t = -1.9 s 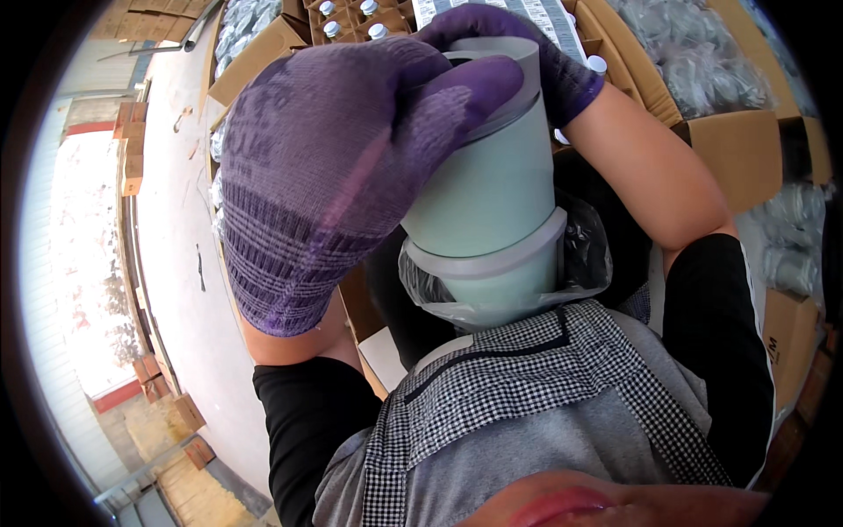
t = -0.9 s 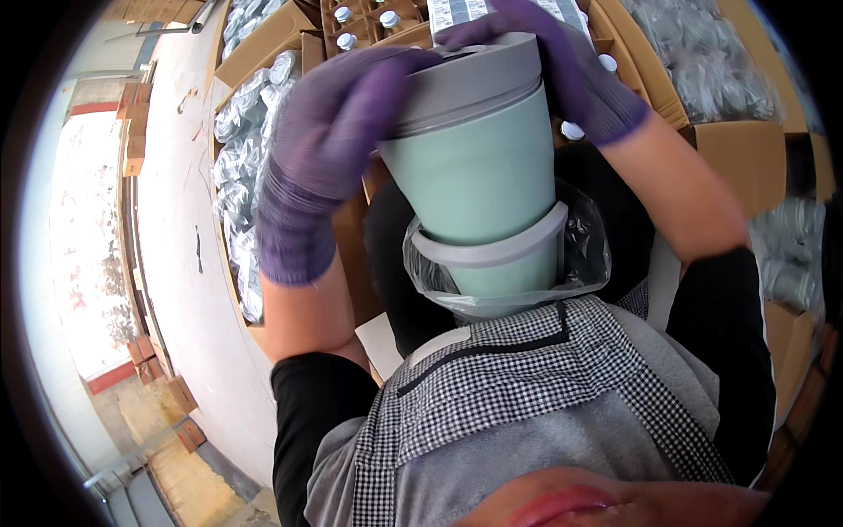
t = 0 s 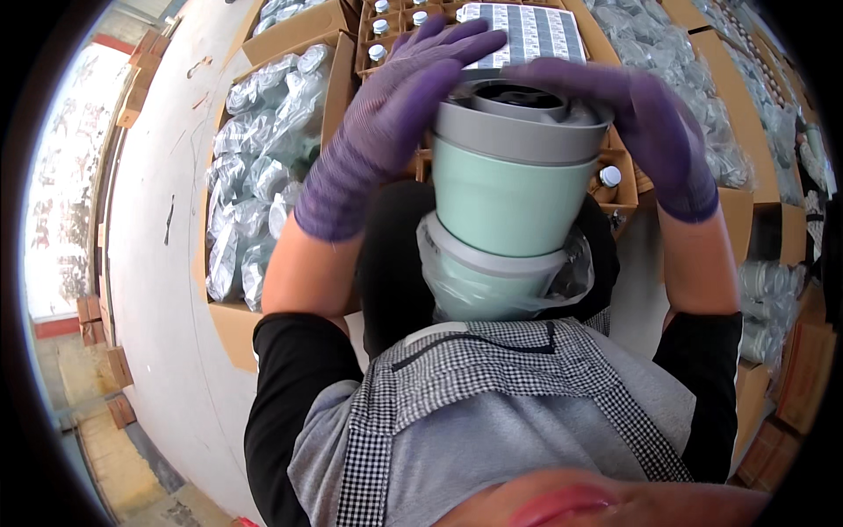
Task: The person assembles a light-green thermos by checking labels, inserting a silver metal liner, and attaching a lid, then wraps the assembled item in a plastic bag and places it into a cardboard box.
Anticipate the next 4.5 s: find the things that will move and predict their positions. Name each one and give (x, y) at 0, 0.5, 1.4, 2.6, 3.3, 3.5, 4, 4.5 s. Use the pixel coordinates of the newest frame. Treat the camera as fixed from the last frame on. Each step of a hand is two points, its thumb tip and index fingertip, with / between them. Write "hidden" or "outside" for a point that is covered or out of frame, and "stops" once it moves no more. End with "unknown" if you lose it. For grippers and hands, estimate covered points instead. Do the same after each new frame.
light-green thermos: (508, 211) (509, 210) (577, 314) (585, 337) (579, 334) (574, 335) (574, 322) (580, 349)
gray round thermos end cap: (519, 116) (525, 113) (696, 301) (700, 366) (687, 342) (682, 362) (687, 323) (674, 394)
clear plastic bag: (503, 287) (496, 288) (484, 339) (481, 352) (489, 354) (472, 348) (484, 351) (484, 360)
left hand: (458, 86)/(498, 44) (465, 60)/(516, 78) (502, 274)/(506, 251) (501, 259)/(497, 245) (502, 289)/(505, 267) (489, 257)/(487, 246) (488, 265)/(473, 264) (500, 260)/(509, 254)
right hand: (614, 72)/(530, 69) (556, 105)/(531, 101) (705, 324)/(694, 234) (675, 405)/(709, 284) (695, 333)/(690, 260) (672, 408)/(707, 273) (674, 356)/(682, 280) (640, 449)/(717, 320)

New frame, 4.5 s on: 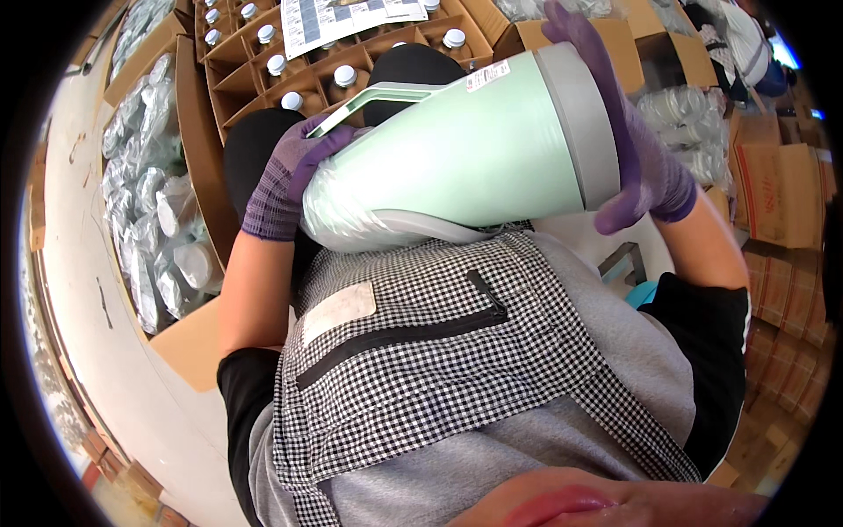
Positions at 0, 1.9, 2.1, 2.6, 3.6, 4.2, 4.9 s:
light-green thermos: (454, 155) (405, 171) (370, 162) (319, 124) (341, 109) (335, 83) (312, 134)
gray round thermos end cap: (582, 126) (466, 153) (433, 109) (323, 102) (343, 96) outside (278, 35)
clear plastic bag: (353, 211) (342, 190) (324, 199) hidden hidden (359, 156) (369, 243)
left hand: (347, 126)/(360, 124) (406, 90)/(417, 102) (371, 75)/(390, 89) (300, 124)/(310, 74) (286, 125)/(349, 84) outside (186, 41)/outside
right hand: (596, 228)/(569, 23) (498, 220)/(388, 61) (519, 219)/(409, 16) (359, 184)/outside (408, 115)/outside outside outside

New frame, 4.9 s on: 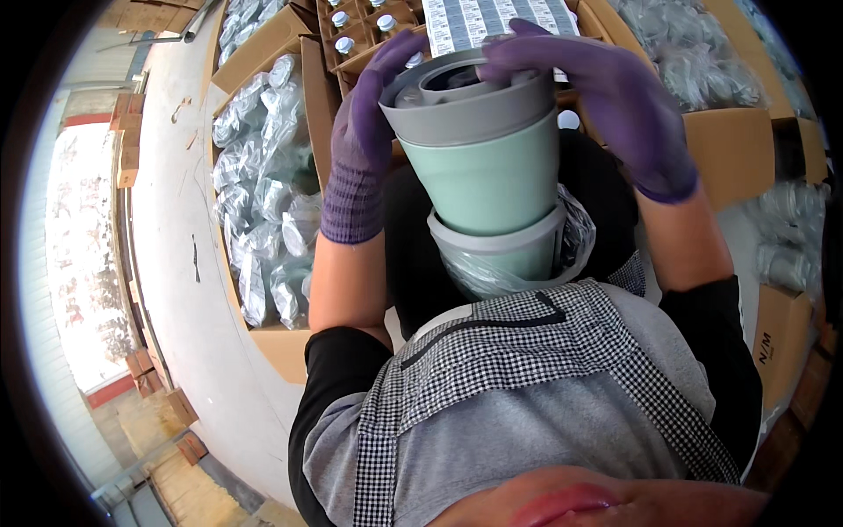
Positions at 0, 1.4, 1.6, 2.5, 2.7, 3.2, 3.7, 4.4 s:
light-green thermos: (487, 182) (513, 192) (512, 182) (592, 255) (598, 271) (587, 290) (581, 288) (576, 292)
gray round thermos end cap: (468, 95) (546, 107) (546, 88) (714, 246) (725, 282) (691, 314) (670, 330) (667, 341)
clear plastic bag: (514, 270) (503, 263) (503, 256) (495, 274) (496, 288) (493, 301) (491, 289) (493, 307)
left hand: (389, 75)/(422, 43) (466, 88)/(461, 19) (505, 101)/(499, 27) (528, 201)/(518, 186) (532, 202)/(517, 182) (526, 209)/(522, 191) (532, 201)/(533, 175) (542, 219)/(538, 192)
right hand: (564, 61)/(505, 38) (585, 58)/(518, 34) (599, 57)/(543, 31) (714, 344)/(721, 197) (716, 377)/(742, 200) (659, 390)/(712, 256) (694, 347)/(699, 320) (684, 353)/(692, 323)

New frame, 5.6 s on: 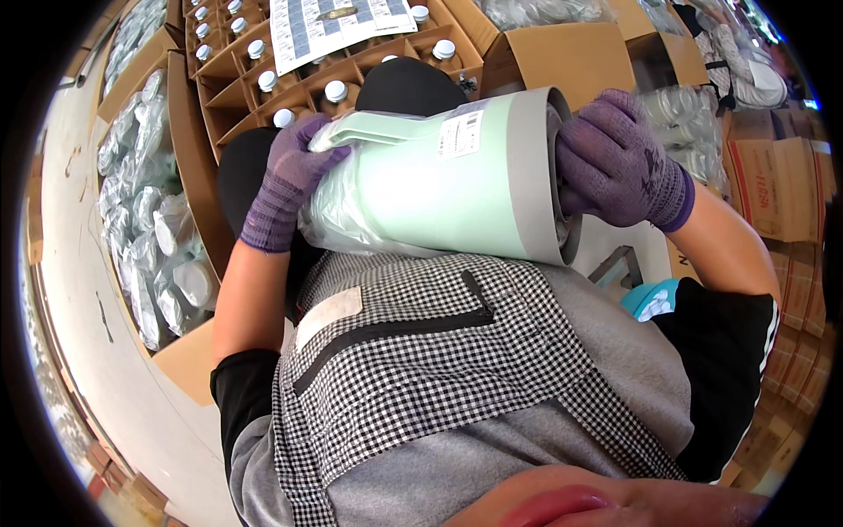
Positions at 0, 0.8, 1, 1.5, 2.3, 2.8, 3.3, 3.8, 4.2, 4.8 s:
light-green thermos: (428, 182) (299, 95) (282, 109) (224, 132) (302, 188) (360, 157) (448, 147) (446, 172) (464, 177) (472, 179)
gray round thermos end cap: (543, 178) (134, 23) (119, 49) (88, 120) (238, 134) hidden hidden hidden hidden hidden
clear plastic bag: (340, 213) (334, 225) (321, 234) (326, 221) (370, 198) (380, 144) (448, 147) (410, 180) (410, 186) (422, 174)
left hand: (344, 150)/(340, 136) (253, 147)/(247, 128) (228, 166)/(241, 144) (242, 143)/(248, 125) (145, 198)/(139, 132) outside (359, 99)/(351, 86) (348, 156)/(341, 126) (319, 166)/(321, 166) (339, 116)/(342, 107)
right hand: (569, 191)/(558, 153) (419, 148)/(407, 77) (399, 150)/(375, 102) (371, 154)/(351, 144) outside (448, 3)/outside (628, 72)/(612, 42) (460, 139)/(434, 100) (492, 145)/(470, 101) (503, 151)/(479, 114)

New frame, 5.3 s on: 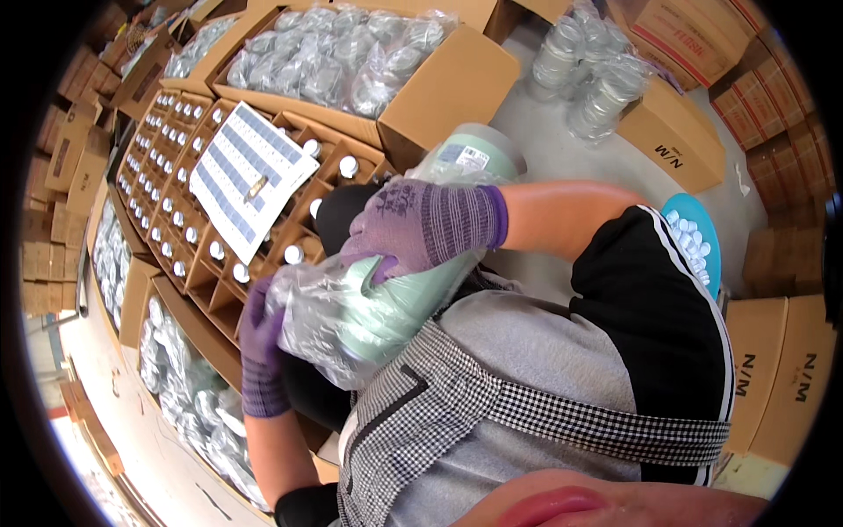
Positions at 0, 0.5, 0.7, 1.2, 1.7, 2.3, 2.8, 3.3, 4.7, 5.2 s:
light-green thermos: (421, 257) (409, 259) (417, 251) (411, 260) (381, 259) (379, 268) (394, 307) (401, 294) (210, 438) (197, 403)
gray round thermos end cap: (485, 145) (471, 145) (472, 138) (523, 173) (475, 167) (441, 186) (431, 283) (477, 235) (243, 499) (189, 422)
clear plastic bag: (369, 303) (377, 299) (389, 295) (351, 291) (344, 300) (356, 308) (392, 313) (413, 273) (210, 442) (195, 402)
left hand: (285, 311)/(284, 287) (345, 354)/(354, 318) (350, 347)/(363, 309) (277, 293)/(301, 264) (311, 331)/(281, 281) (305, 342)/(285, 312) (350, 412)/(288, 370) (246, 338)/(248, 337) (234, 465)/(214, 471) (205, 418)/(181, 411)
right hand: (382, 279)/(354, 262) (389, 285)/(352, 267) (393, 271)/(371, 240) (392, 282)/(384, 249) (336, 297)/(323, 262) (443, 178)/(421, 171) (437, 204)/(394, 198) (460, 206)/(427, 174) (144, 339)/(154, 338) (201, 311)/(208, 305)

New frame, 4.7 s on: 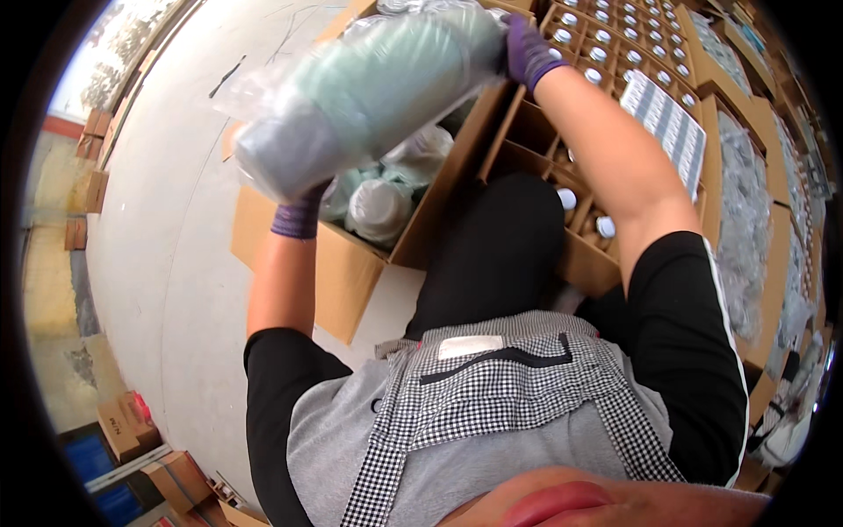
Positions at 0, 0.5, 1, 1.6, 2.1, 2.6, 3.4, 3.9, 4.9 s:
light-green thermos: (369, 99) (415, 79) (428, 82) (442, 101) stops
gray round thermos end cap: (283, 152) (384, 66) (419, 45) (439, 96) (439, 96) (439, 96) (439, 96) (439, 96) hidden
clear plastic bag: (362, 99) (415, 76) (428, 80) (442, 101) stops
left hand: (337, 137)/(323, 108) (398, 92)/(394, 54) (399, 103)/(395, 107) (417, 138)/(409, 141) (456, 83)/(447, 82) (417, 59)/(418, 42) (289, 183)/(269, 186) (299, 195)/(276, 202) (408, 236)/(393, 228)
right hand: (500, 11)/(491, 22) (561, 112)/(554, 112) (571, 179)/(568, 168) (546, 204)/(544, 183) (549, 208)/(546, 188) (564, 213)/(562, 182) (616, 242)/(615, 227) (611, 251)/(615, 240) (700, 305)/(709, 305)

